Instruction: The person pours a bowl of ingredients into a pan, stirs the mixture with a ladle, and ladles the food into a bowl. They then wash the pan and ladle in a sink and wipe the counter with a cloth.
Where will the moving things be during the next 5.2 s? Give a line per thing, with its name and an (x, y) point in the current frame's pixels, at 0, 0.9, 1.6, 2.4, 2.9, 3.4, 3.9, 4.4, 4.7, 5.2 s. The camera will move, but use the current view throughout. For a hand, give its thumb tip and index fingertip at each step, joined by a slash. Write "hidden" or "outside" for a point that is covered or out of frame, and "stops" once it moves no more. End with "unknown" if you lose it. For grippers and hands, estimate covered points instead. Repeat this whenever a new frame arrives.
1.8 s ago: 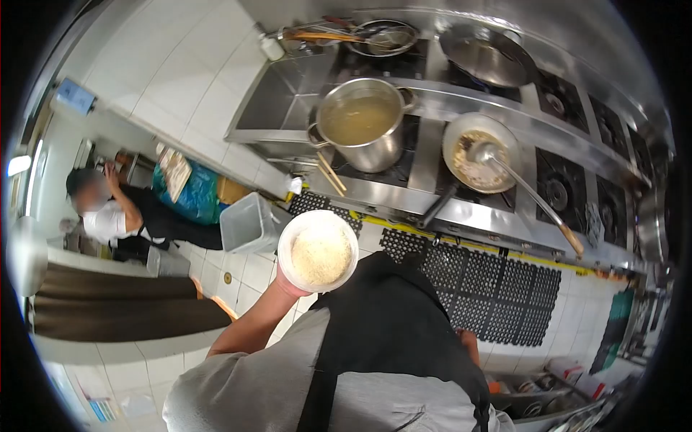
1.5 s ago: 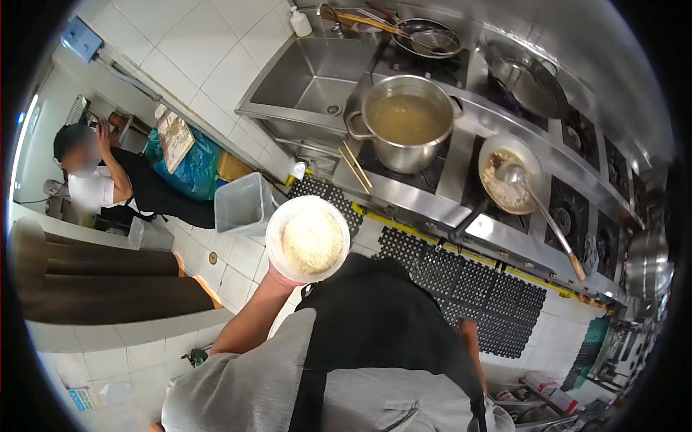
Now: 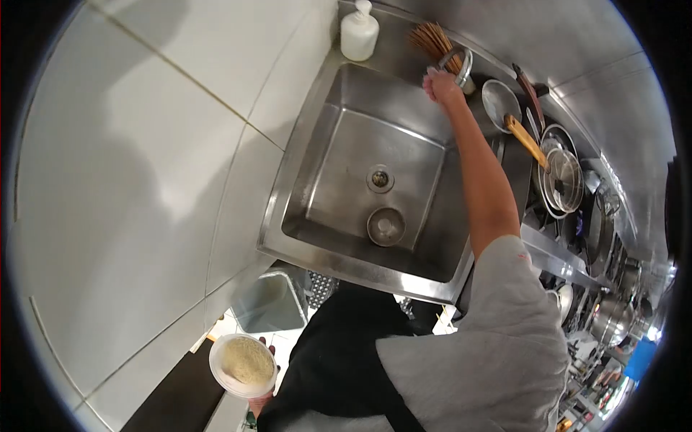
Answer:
plastic tub of pale yellow powder: (242, 365) (251, 352) (306, 357) (480, 420) (518, 407) (539, 380) (539, 383) (528, 397) (529, 396) (513, 397)
left hand: (220, 363)/(241, 342) (234, 343)/(255, 327) (287, 356)/(317, 339) (481, 426)/(487, 411) (523, 407)/(521, 401) (542, 382)/(541, 373) (539, 391)/(540, 379) (529, 410)/(526, 395) (525, 409)/(526, 394) (509, 410)/(507, 395)
right hand: (427, 73)/(425, 80) (425, 101)/(432, 88) (397, 351)/(399, 345) (490, 419)/(486, 410) outside (507, 388)/(502, 387) (527, 366)/(527, 362) (567, 360)/(566, 355) (550, 362)/(555, 356) (548, 372)/(553, 363)

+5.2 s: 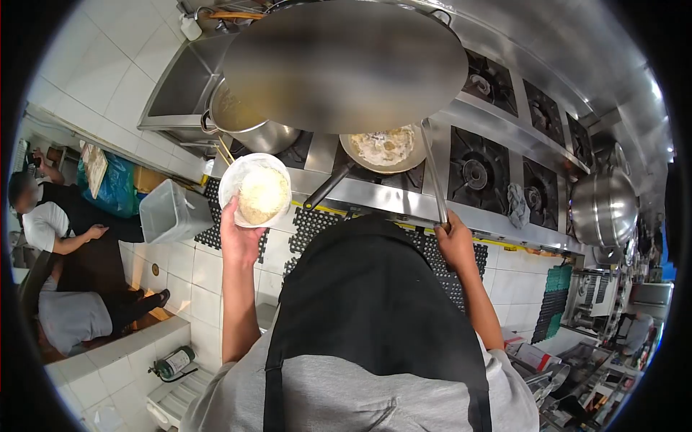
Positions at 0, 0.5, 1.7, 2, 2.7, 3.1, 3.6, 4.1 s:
plastic tub of pale yellow powder: (255, 190) (252, 195) (254, 213) (258, 209) (273, 213) (272, 218) (272, 217) (283, 214)
long steel ladle with wooden handle: (432, 170) (414, 184) (420, 174) (416, 192) (441, 179) (442, 172) (415, 195) (444, 184)
left hand: (232, 198)/(245, 186) (230, 202)/(244, 190) (234, 220)/(245, 211) (236, 217)/(248, 206) (250, 220)/(261, 208) (250, 227)/(260, 215) (249, 225)/(260, 214) (260, 221)/(271, 210)
right hand: (437, 228)/(442, 213) (434, 216)/(419, 210) (442, 225)/(448, 209) (427, 222)/(417, 225) (453, 218)/(443, 215) (445, 222)/(444, 217) (434, 215)/(420, 214) (453, 217)/(444, 215)

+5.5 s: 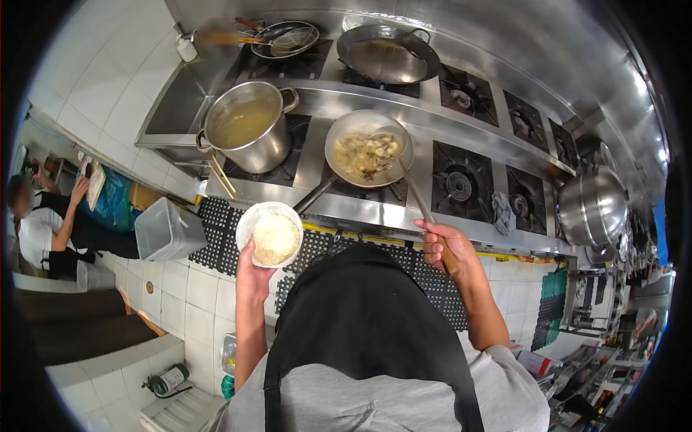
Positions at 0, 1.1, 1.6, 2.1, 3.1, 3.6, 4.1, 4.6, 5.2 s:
long steel ladle with wooden handle: (416, 193) (397, 208) (415, 189) (423, 182) (401, 203) (416, 179) (395, 204) (393, 192) (422, 186)
left hand: (250, 242)/(259, 232) (257, 244)/(259, 230) (261, 246)/(263, 234) (260, 248)/(269, 238) (256, 250)/(259, 237) (261, 249)/(263, 236) (264, 244)/(266, 232) (251, 244)/(258, 232) (254, 237)/(257, 226)
right hand: (430, 224)/(419, 224) (425, 222)/(409, 225) (434, 224)/(425, 222) (434, 226)/(426, 216) (428, 225)/(414, 227) (433, 229)/(433, 225) (429, 215)/(436, 226) (431, 217)/(428, 227) (436, 230)/(430, 222)

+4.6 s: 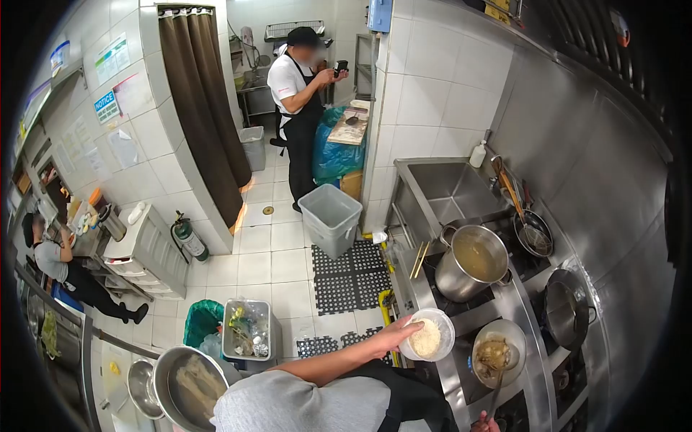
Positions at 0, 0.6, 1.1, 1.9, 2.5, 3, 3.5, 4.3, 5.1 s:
plastic tub of pale yellow powder: (426, 335) (431, 332) (424, 329) (444, 331) (520, 335) (528, 333) (527, 330) (534, 326) (533, 324)
long steel ladle with wooden handle: (498, 387) (504, 401) (501, 403) (503, 403) (497, 409) (499, 411) (497, 410) (497, 406) (501, 397)
left hand: (424, 323)/(423, 321) (424, 321)/(423, 316) (414, 317)/(416, 319) (442, 323)/(438, 317) (516, 336)/(528, 308) (523, 332)/(539, 309) (523, 330)/(541, 306) (529, 328)/(544, 302) (529, 327)/(544, 300)
right hand: (494, 417)/(488, 420) (480, 428)/(481, 422) (472, 431)/(476, 424) (472, 431)/(474, 427) outside/(462, 431) outside/(461, 431) (460, 431)/(460, 430) (465, 425)/(464, 427) (483, 411)/(479, 406)

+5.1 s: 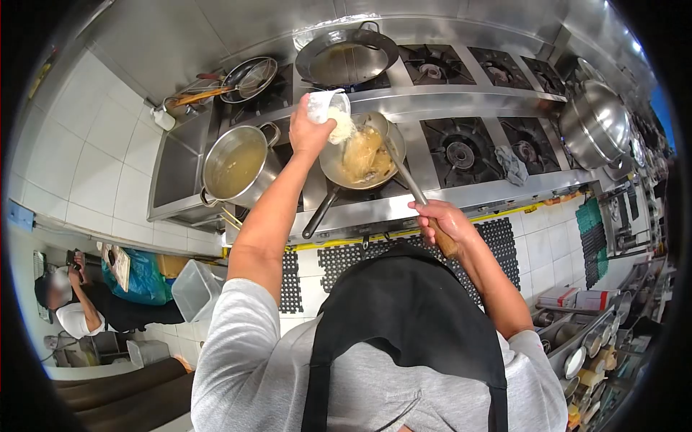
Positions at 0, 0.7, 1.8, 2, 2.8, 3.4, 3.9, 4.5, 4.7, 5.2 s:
plastic tub of pale yellow powder: (330, 114) (332, 110) (298, 199) (291, 218) (302, 221) (321, 237) (317, 249) (323, 245) (321, 244) (316, 245)
long steel ladle with wooden handle: (408, 178) (413, 172) (428, 159) (428, 157) (398, 194) (404, 195) (412, 184) (414, 169) (413, 167) (392, 179)
left hand: (330, 120)/(304, 95) (333, 116)/(302, 100) (284, 207)/(287, 202) (279, 228)/(281, 220) (288, 228)/(295, 219) (305, 245)/(312, 233) (301, 256)/(310, 247) (305, 247)/(316, 238) (304, 246)/(313, 236) (299, 239)/(309, 233)
right hand: (418, 206)/(411, 207) (423, 214)/(425, 211) (445, 185)/(435, 187) (445, 185)/(438, 186) (422, 207)/(409, 212) (432, 210)/(418, 215) (437, 208)/(425, 212) (439, 223)/(440, 209) (434, 223)/(437, 209) (414, 226)/(412, 217)

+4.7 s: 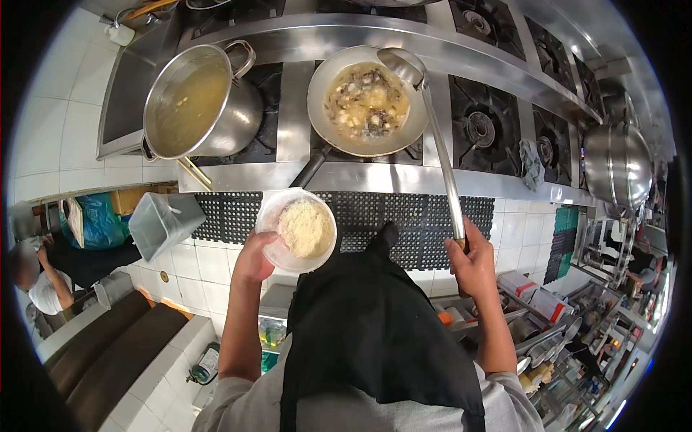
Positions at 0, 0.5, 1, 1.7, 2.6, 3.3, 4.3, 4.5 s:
plastic tub of pale yellow powder: (296, 230) (291, 239) (302, 249) (301, 249) (248, 213) (274, 212) (323, 258) (330, 261)
long steel ladle with wooden handle: (442, 154) (410, 163) (428, 157) (410, 178) (412, 162) (427, 159) (445, 209) (452, 194)
left hand: (274, 235)/(286, 213) (268, 236)/(281, 213) (277, 245)/(289, 221) (276, 248)/(286, 226) (222, 222)/(235, 200) (247, 216)/(265, 196) (296, 264)/(313, 239) (302, 266)/(318, 242)
right hand: (450, 244)/(456, 220) (426, 244)/(424, 224) (437, 240)/(439, 217) (435, 257)/(421, 242) (439, 266)/(424, 247) (434, 236)/(433, 224) (466, 240)/(446, 239) (466, 243)/(453, 237)

